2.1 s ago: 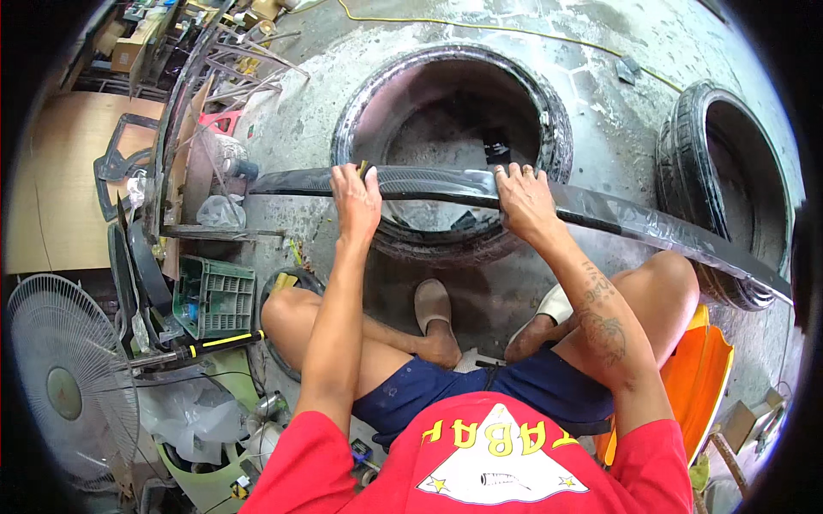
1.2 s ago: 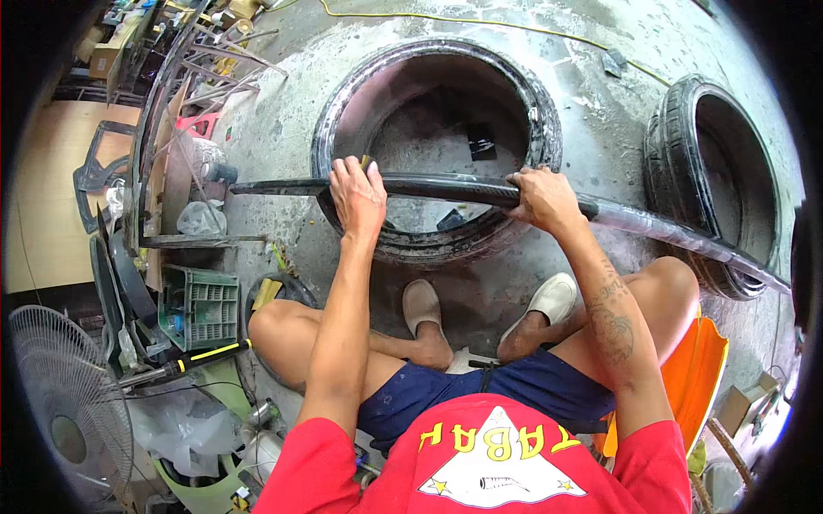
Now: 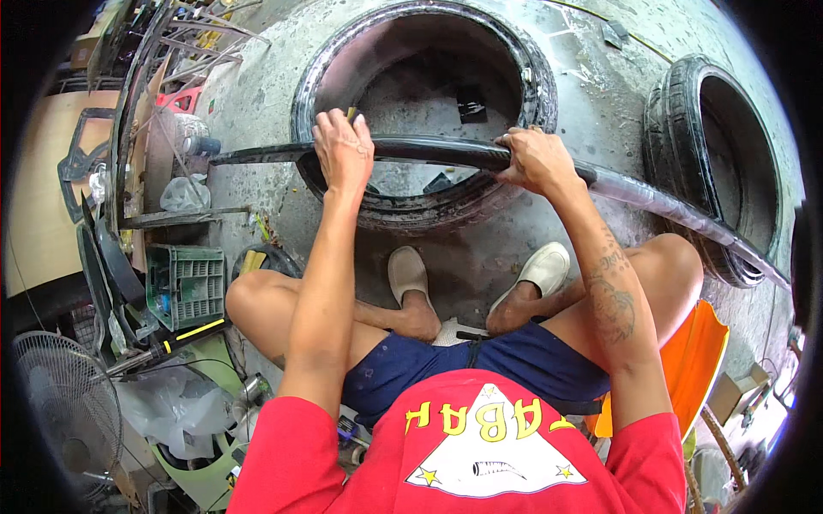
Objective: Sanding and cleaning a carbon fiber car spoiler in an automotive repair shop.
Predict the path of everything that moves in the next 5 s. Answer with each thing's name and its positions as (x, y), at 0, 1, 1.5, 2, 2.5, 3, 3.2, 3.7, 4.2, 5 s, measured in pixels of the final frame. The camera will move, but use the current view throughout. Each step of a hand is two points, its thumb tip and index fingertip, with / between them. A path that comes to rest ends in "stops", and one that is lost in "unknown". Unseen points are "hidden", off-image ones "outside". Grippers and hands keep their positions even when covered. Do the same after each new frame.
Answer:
long carbon fiber spoiler: (502, 159) (511, 143) (504, 142) (503, 155) (510, 168) (512, 171) (504, 168) (496, 140) (514, 163) (519, 163)
sanding block wrapped in sandpaper: (348, 120) (489, 123) (427, 118) (368, 118) (388, 126) (410, 134) (419, 138) (326, 120) (361, 204) (383, 230)
left hand: (388, 119)/(377, 122) (485, 119)/(468, 121) (429, 112)/(416, 111) (399, 119)/(386, 124) (468, 153)/(453, 151) (460, 155)/(442, 154) (434, 144)/(421, 146) (341, 116)/(322, 119) (361, 198)/(355, 195) (383, 216)/(382, 212)
right hand: (507, 176)/(507, 149) (512, 166)/(524, 148) (515, 166)/(527, 147) (504, 175)/(514, 147) (514, 175)/(511, 148) (516, 184)/(509, 148) (512, 182)/(504, 147) (468, 169)/(478, 129) (482, 180)/(496, 147) (639, 315)/(628, 314)

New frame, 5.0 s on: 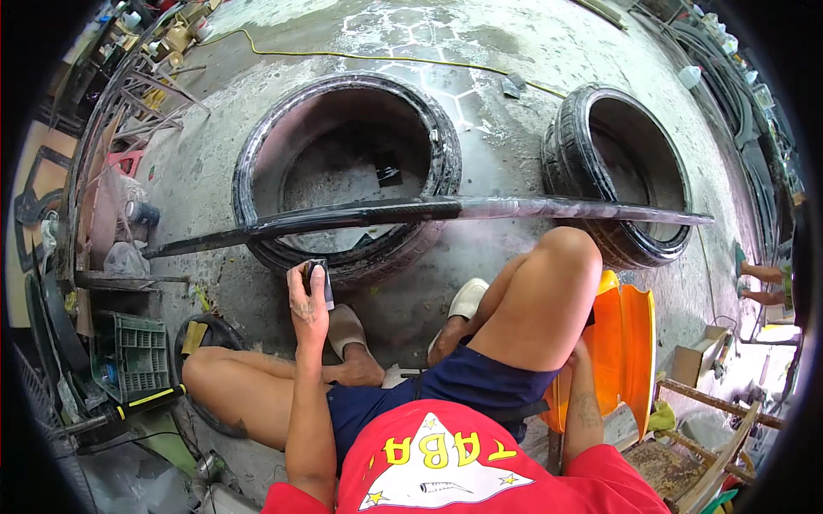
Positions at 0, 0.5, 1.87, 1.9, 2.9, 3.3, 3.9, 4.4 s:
long carbon fiber spoiler: (431, 208) (431, 208) (405, 205) (412, 204) (414, 203) (415, 198) (405, 189) (401, 193)
sanding block wrapped in sandpaper: (319, 281) (492, 261) (322, 191) (359, 192) (382, 180) (392, 176) (305, 180) (279, 190)
left hand: (319, 268)/(316, 266) (501, 254)/(505, 257) (321, 190)/(306, 195) (352, 189)/(336, 194) (355, 189)/(340, 191) (392, 178)/(375, 178) (322, 179)/(309, 185) (304, 183)/(294, 189)
right hand: (569, 319)/(559, 323) (580, 293)/(559, 292) (412, 230)/(420, 194) (413, 229)/(424, 194) (417, 225)/(430, 191) (414, 222)/(427, 187) (400, 209)/(417, 180) (400, 209)/(417, 186)

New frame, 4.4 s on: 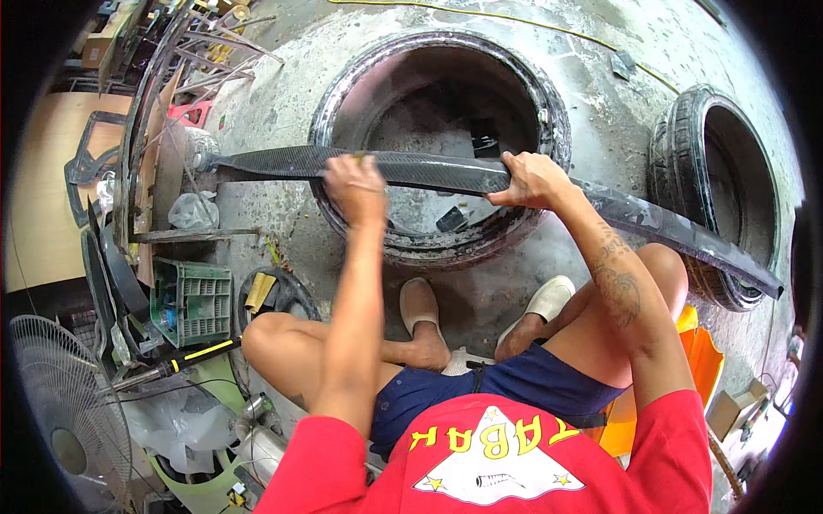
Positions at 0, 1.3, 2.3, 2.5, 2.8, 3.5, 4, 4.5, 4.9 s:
sanding block wrapped in sandpaper: (360, 161) (371, 159) (347, 161) (342, 161) (335, 162) (416, 174) (447, 181) (493, 190) (469, 183)
left hand: (390, 155)/(377, 160) (379, 164)/(370, 164) (447, 162)/(439, 165) (445, 161)/(433, 162) (379, 156)/(368, 163) (434, 174)/(420, 175) (460, 183)/(446, 184) (493, 190)/(476, 189) (477, 189)/(464, 189)
right hand: (496, 197)/(517, 171) (506, 204)/(522, 175) (505, 201)/(522, 177) (499, 198)/(517, 175) (511, 201)/(525, 162) (540, 204)/(552, 159) stops

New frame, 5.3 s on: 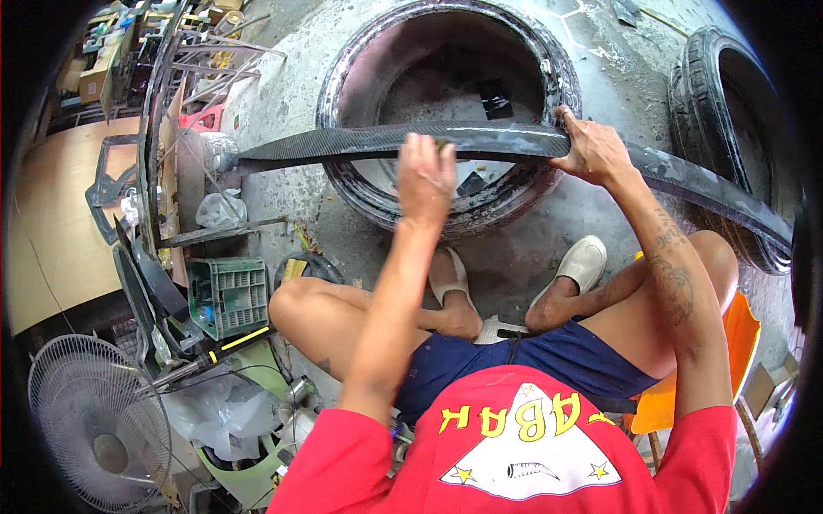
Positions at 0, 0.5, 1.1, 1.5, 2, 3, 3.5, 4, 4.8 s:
long carbon fiber spoiler: (508, 141) (507, 138) (530, 139) (554, 166) (566, 169) (558, 166) (569, 164) stops
sanding block wrapped in sandpaper: (438, 146) (391, 138) (522, 142) (472, 162) (524, 168) (505, 163) (561, 165) (583, 168) (530, 174)
left hand: (437, 146)/(423, 150) (413, 138)/(403, 133) (506, 144)/(499, 133) (471, 176)/(478, 152) (519, 181)/(534, 160) (515, 180)/(533, 156) (551, 181)/(567, 159) (566, 187)/(579, 165) (533, 188)/(547, 162)
right hand: (554, 159)/(561, 109) (542, 153)/(553, 111) (548, 154)/(557, 111) (601, 183)/(612, 158) (594, 184)/(611, 162) (591, 183)/(609, 157) (592, 187)/(607, 156) (676, 201)/(674, 160) (664, 197)/(678, 159)

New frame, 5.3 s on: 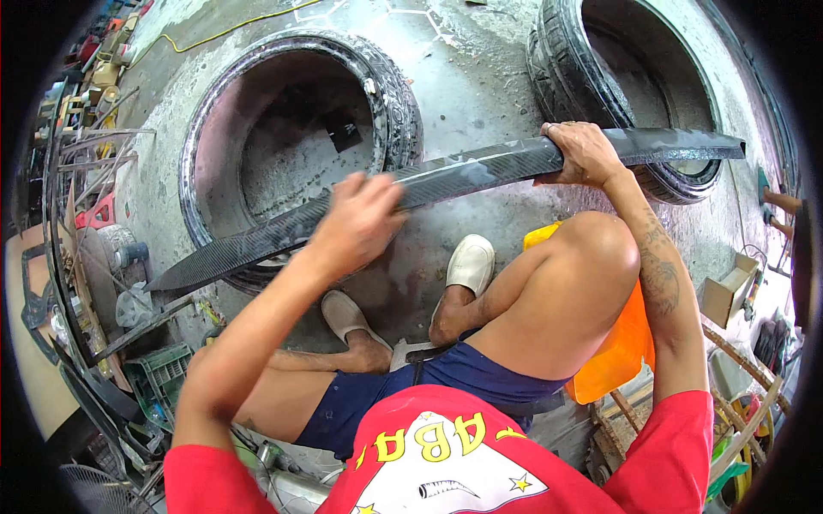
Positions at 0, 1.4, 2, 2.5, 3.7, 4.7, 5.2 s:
long carbon fiber spoiler: (427, 181) (459, 175) (433, 178) (418, 182) (436, 181) (400, 190) (393, 194)
sanding block wrapped in sandpaper: (392, 202) (426, 195) (470, 174) (505, 159) (401, 196) (300, 198) (294, 299)
left hand: (395, 215)/(405, 186) (427, 204)/(441, 174) (502, 174)/(508, 151) (492, 176)/(497, 151) (401, 202)/(405, 174) (316, 196)/(306, 199) (270, 286)/(277, 273)
right hand: (542, 183)/(547, 137) (537, 181)/(546, 139) (535, 180)/(545, 140) (537, 180)/(542, 136) (543, 186)/(548, 136) (549, 179)/(554, 139) (608, 261)/(615, 255)

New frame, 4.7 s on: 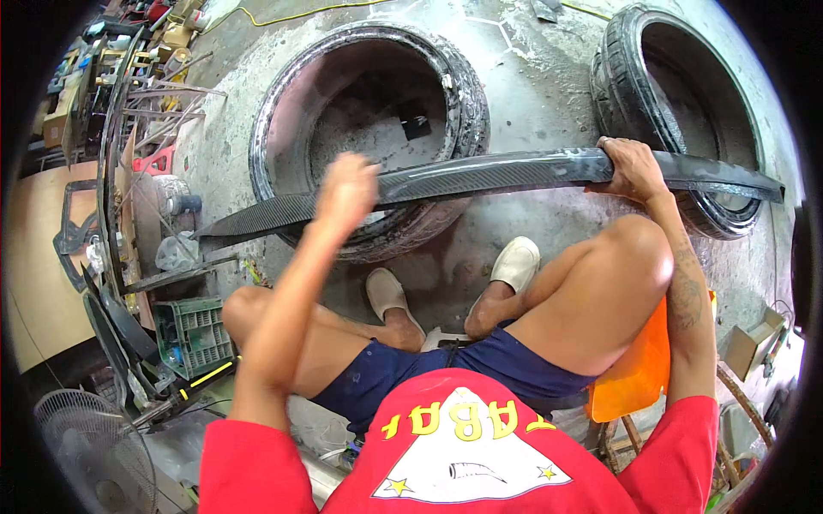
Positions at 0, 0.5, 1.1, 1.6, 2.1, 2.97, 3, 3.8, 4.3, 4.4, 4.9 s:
sanding block wrapped in sandpaper: (369, 170) (346, 259) (313, 269) (290, 260) (396, 260) (569, 254) (573, 256) (447, 238) (395, 245) (386, 248) (384, 246)
left hand: (384, 170)/(374, 172) (328, 240)/(335, 234) (306, 252)/(315, 247) (279, 252)/(291, 246) (398, 261)/(400, 253) (570, 240)/(567, 247) (573, 239)/(572, 247) (451, 236)/(454, 229) (353, 207)/(408, 211) (345, 213)/(399, 215) (338, 225)/(392, 228)
right hand: (597, 191)/(605, 154) (642, 276)/(649, 271) (633, 304)/(621, 303) (438, 247)/(423, 192) (625, 265)/(620, 257) (657, 295)/(642, 280) (645, 284)/(628, 272) (626, 181)/(613, 187) (418, 224)/(417, 200) (398, 241)/(398, 218) (398, 224)/(408, 218)

